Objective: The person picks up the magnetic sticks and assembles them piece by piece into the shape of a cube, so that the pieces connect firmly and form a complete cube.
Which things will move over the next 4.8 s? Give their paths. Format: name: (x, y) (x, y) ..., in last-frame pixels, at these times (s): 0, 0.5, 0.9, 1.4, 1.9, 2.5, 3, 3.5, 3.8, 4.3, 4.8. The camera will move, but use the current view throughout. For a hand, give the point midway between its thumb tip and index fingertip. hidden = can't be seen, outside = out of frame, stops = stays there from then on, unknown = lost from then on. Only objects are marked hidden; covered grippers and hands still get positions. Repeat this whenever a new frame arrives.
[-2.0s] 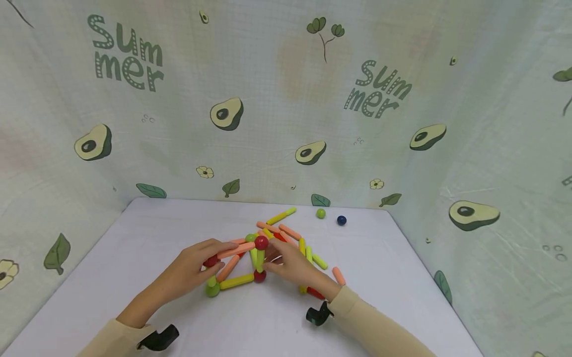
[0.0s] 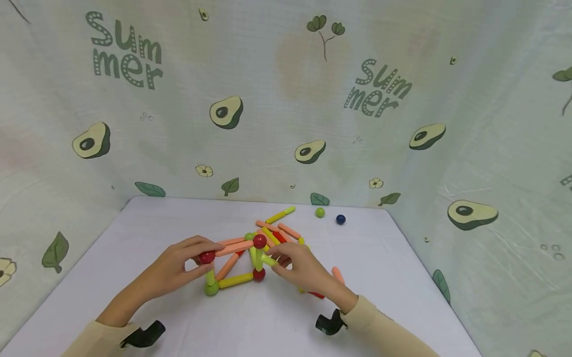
short light green stick: (269, 261) (236, 265) (226, 265) stops
long yellow stick: (302, 290) (302, 290) (302, 290) (302, 290) (302, 290) (304, 277) (297, 277) (295, 276) (289, 275) (285, 274) (259, 275)
long yellow stick: (301, 242) (301, 242) (301, 242) (301, 242) (301, 242) (301, 242) (305, 245) (305, 244) (298, 242) (289, 250) (289, 250)
right hand: (269, 265) (234, 270) (223, 270) (222, 269) (251, 269) (301, 270) (298, 274) (296, 275) (295, 278) (290, 279) (262, 283)

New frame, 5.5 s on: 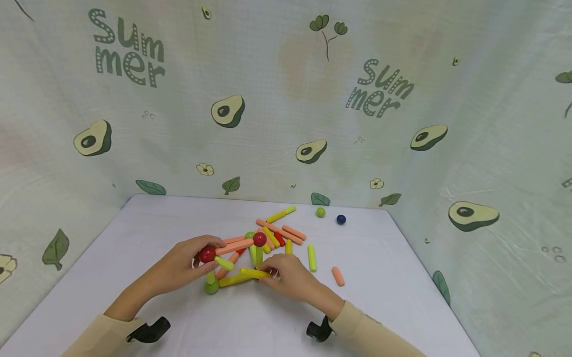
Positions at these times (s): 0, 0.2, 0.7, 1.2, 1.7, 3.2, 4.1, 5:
short light green stick: (224, 263) (224, 263) (225, 263) (225, 263) (225, 263) (225, 260) (226, 261) (209, 261)
long yellow stick: (256, 273) (263, 270) (273, 270) (258, 281) (247, 273) (242, 266) (245, 266) (231, 273)
left hand: (218, 259) (220, 260) (220, 260) (219, 259) (219, 259) (231, 258) (230, 258) (213, 261)
right hand: (258, 281) (266, 279) (268, 278) (254, 289) (242, 279) (236, 270) (262, 270) (253, 249)

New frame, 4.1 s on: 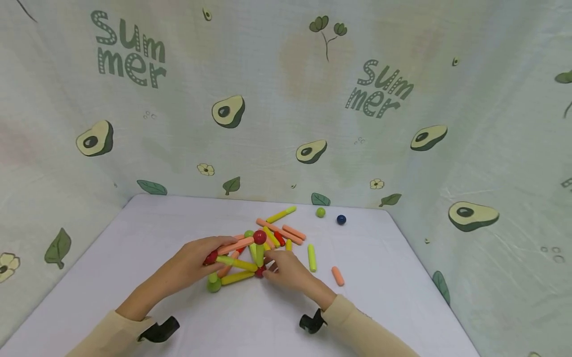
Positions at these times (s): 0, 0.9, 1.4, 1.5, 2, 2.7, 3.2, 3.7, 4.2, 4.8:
short light green stick: (226, 260) (209, 260) (207, 255) (207, 253) (209, 243) (211, 230) (211, 228) (211, 227) (211, 229) hidden
long yellow stick: (245, 266) (231, 272) (220, 277) (219, 276) hidden hidden hidden hidden hidden hidden
long yellow stick: (289, 247) (289, 247) (289, 247) (289, 247) (289, 247) (289, 247) (289, 251) (291, 251) (258, 246) (231, 249)
left hand: (230, 258) (214, 260) (208, 255) (208, 253) (206, 249) (212, 261) stops
right hand: (262, 269) (253, 249) (259, 268) (261, 273) (260, 289) (252, 281) (285, 257) (294, 257) (265, 252) (237, 253)

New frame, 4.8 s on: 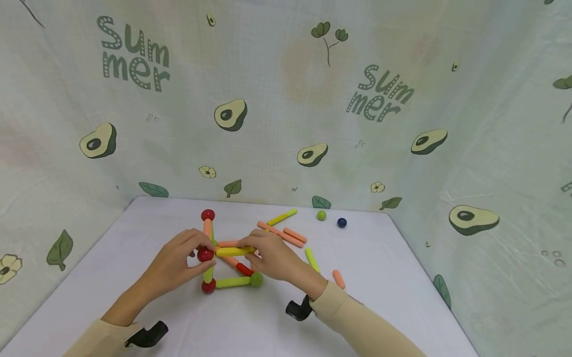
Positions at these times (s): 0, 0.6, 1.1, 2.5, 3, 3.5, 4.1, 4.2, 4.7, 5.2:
dark blue ball: (341, 222) (341, 222) (341, 222) (326, 223) (276, 242) (260, 248) stops
left hand: (212, 261) (219, 257) (219, 258) (220, 257) (220, 258) (220, 257) (248, 257) stops
right hand: (239, 255) (238, 254) (302, 234) (324, 227) (273, 246) (257, 255) (258, 254) (260, 253) (303, 249) (309, 260)

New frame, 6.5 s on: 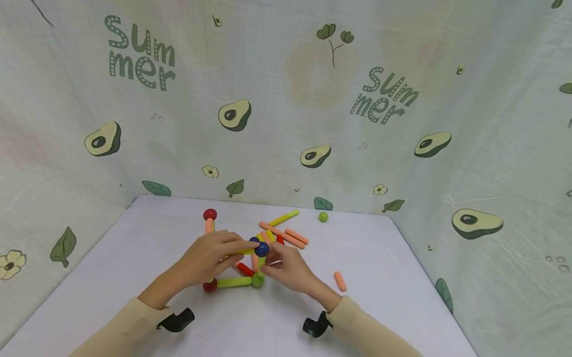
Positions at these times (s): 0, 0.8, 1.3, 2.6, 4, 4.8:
short red stick: (280, 240) (280, 240) (280, 240) (285, 250) (236, 268) (222, 261)
left hand: (248, 258) (224, 255) (222, 254) (220, 255) (215, 257) (215, 258)
right hand: (259, 263) (258, 258) (282, 250) (285, 254) (234, 272) (220, 266)

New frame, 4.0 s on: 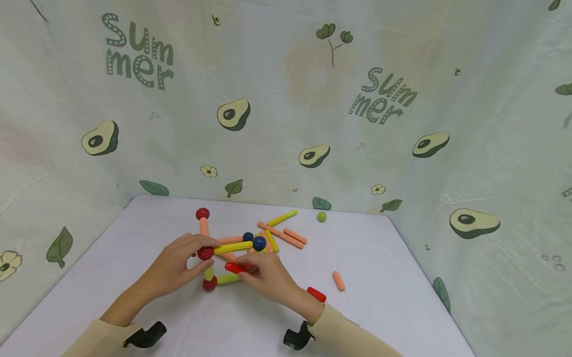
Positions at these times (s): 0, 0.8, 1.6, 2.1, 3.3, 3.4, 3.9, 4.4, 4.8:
short red stick: (235, 268) (221, 261) stops
long pink stick: (292, 241) (292, 241) (292, 241) (289, 238) (292, 248) (293, 249) (290, 258) (255, 272) (243, 273)
right hand: (233, 272) (219, 266) (252, 271) (284, 242) (286, 249) (290, 251) (290, 263) (252, 279) (240, 280)

